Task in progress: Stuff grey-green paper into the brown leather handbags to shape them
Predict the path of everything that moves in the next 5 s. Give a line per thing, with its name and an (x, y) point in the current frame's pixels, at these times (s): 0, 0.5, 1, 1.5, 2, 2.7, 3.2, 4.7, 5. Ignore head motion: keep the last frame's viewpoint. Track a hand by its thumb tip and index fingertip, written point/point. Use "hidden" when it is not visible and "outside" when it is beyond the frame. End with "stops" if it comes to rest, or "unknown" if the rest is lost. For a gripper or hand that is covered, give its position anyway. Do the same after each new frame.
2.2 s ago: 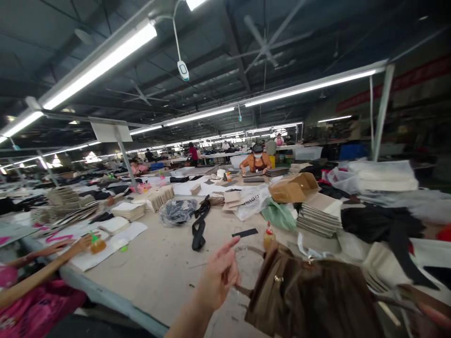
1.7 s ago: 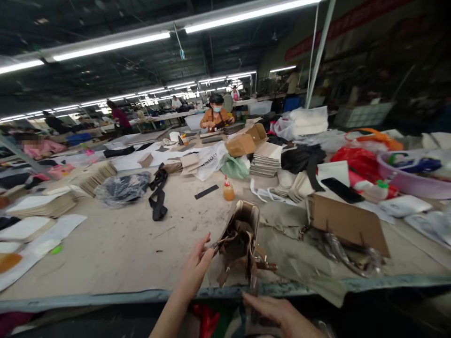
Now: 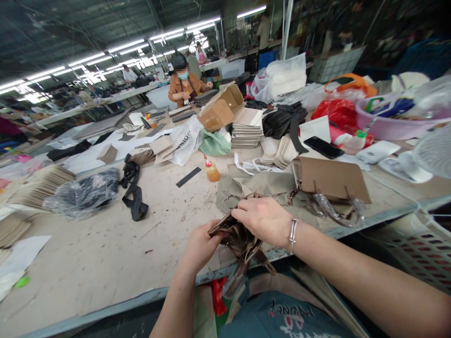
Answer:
brown leather handbag with fabric lining: (240, 240) (245, 221) (241, 235) (240, 233) (244, 236) (247, 229) (249, 229) (258, 230) (257, 228)
left hand: (223, 234)/(228, 228) (224, 234)/(228, 228) (229, 231)/(231, 222) (226, 229)/(230, 223) (228, 228)/(230, 219) (230, 223)/(231, 218) (237, 225)/(230, 207) (242, 220)/(244, 210) (238, 215)/(238, 209)

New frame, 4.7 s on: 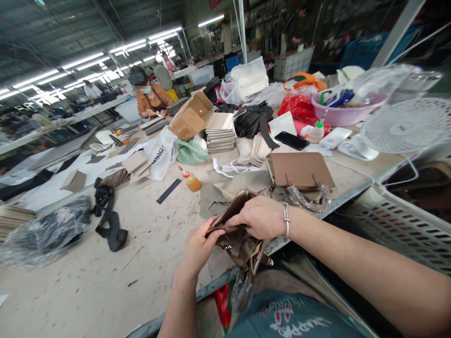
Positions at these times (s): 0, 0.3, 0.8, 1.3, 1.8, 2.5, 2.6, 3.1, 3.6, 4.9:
brown leather handbag with fabric lining: (238, 237) (238, 234) (237, 232) (235, 229) (232, 226) (234, 225) (234, 225) (236, 224) (235, 223) (240, 220)
left hand: (222, 229)/(223, 218) (217, 225)/(218, 218) (216, 222)/(218, 217) (218, 221)/(219, 218) (218, 219)/(220, 215) (216, 216)/(219, 217) (217, 216)/(218, 217) (218, 216)/(220, 219) (219, 222)/(219, 226) (232, 199)/(229, 209)
right hand: (246, 226)/(229, 227) (241, 229)/(242, 227) (243, 215)/(253, 216) (240, 202)/(249, 205) (239, 198)/(246, 202) (237, 196)/(246, 199) (238, 196)/(245, 199) (238, 195)/(245, 197) (238, 196)/(242, 194) (253, 192)/(254, 189)

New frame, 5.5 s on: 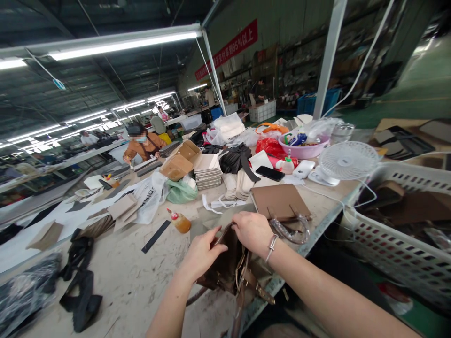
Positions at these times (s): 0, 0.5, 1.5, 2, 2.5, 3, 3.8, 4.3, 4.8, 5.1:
brown leather handbag with fabric lining: (227, 265) (229, 264) (229, 260) (229, 261) (225, 273) (236, 267) (236, 262) stops
left hand: (223, 247)/(223, 229) (227, 232)/(228, 233) (225, 229)/(229, 221) (225, 223)/(223, 230) (201, 265)/(195, 247) (230, 250)/(226, 241) (228, 251)/(229, 250) (237, 256)/(240, 241) (236, 252)/(239, 239) (236, 250)/(241, 241)
right hand: (235, 225)/(236, 227) (234, 225)/(237, 227) (251, 260)/(253, 226) (240, 289)/(245, 239) (250, 245)/(243, 209) (245, 249)/(240, 221) (251, 242)/(247, 241) (250, 244)/(241, 238) (250, 245)/(242, 241) (250, 242)/(243, 242)

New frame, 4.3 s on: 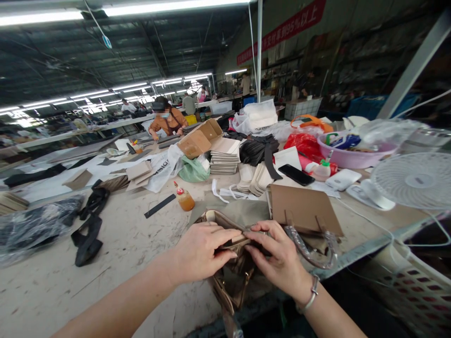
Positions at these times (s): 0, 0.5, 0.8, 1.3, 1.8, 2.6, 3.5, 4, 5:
brown leather handbag with fabric lining: (231, 263) (232, 261) (233, 261) (236, 260) (238, 260) (233, 265) (222, 269) (209, 279) (215, 268)
left hand: (234, 254)/(242, 238) (234, 248)/(241, 235) (235, 247)/(244, 239) (237, 246)/(240, 245) (234, 232)/(234, 237) (234, 231)/(235, 235) (228, 235)/(232, 238) (212, 255)/(208, 248) (218, 237)/(212, 231)
right hand: (255, 246)/(245, 235) (254, 246)/(245, 239) (255, 243)/(247, 240) (257, 243)/(249, 246) (251, 241)/(245, 228) (246, 244)/(244, 232) (233, 238)/(240, 242) (226, 249)/(238, 263) (235, 248)/(246, 260)

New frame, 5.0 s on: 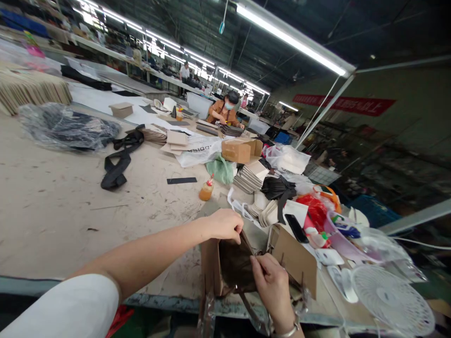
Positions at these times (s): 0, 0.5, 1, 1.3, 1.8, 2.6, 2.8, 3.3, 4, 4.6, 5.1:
brown leather handbag with fabric lining: (229, 263) (229, 262) (229, 262) (229, 262) (232, 261) (236, 263) (237, 262) (235, 266) (237, 275) stops
left hand: (240, 242)/(237, 235) (243, 234)/(238, 232) (244, 233)/(238, 231) (245, 231)/(239, 229) (244, 229)/(239, 229) (237, 230)/(237, 228) (238, 228)/(238, 227) (226, 238)/(237, 218) (238, 235)/(242, 229) stops
right hand: (254, 259)/(256, 272) (252, 258)/(256, 273) (255, 255)/(258, 270) (255, 254)/(258, 270) (244, 242)/(254, 256) (247, 244)/(251, 259) (244, 246)/(252, 252) (247, 233)/(247, 241) (251, 241)/(251, 252) stops

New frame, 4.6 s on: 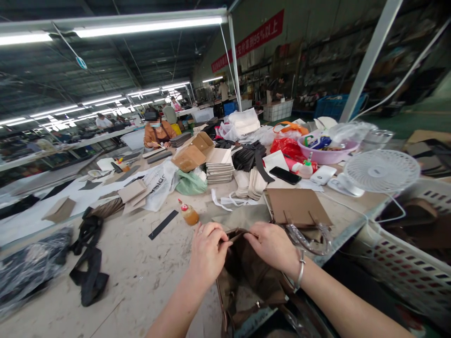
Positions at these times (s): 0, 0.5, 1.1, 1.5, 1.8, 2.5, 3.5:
right hand: (246, 233)/(254, 242) (245, 235)/(252, 243) (239, 248)/(240, 231) (238, 230)/(241, 236) (238, 229)/(243, 236) (240, 230)/(243, 232) (236, 232)/(235, 235)

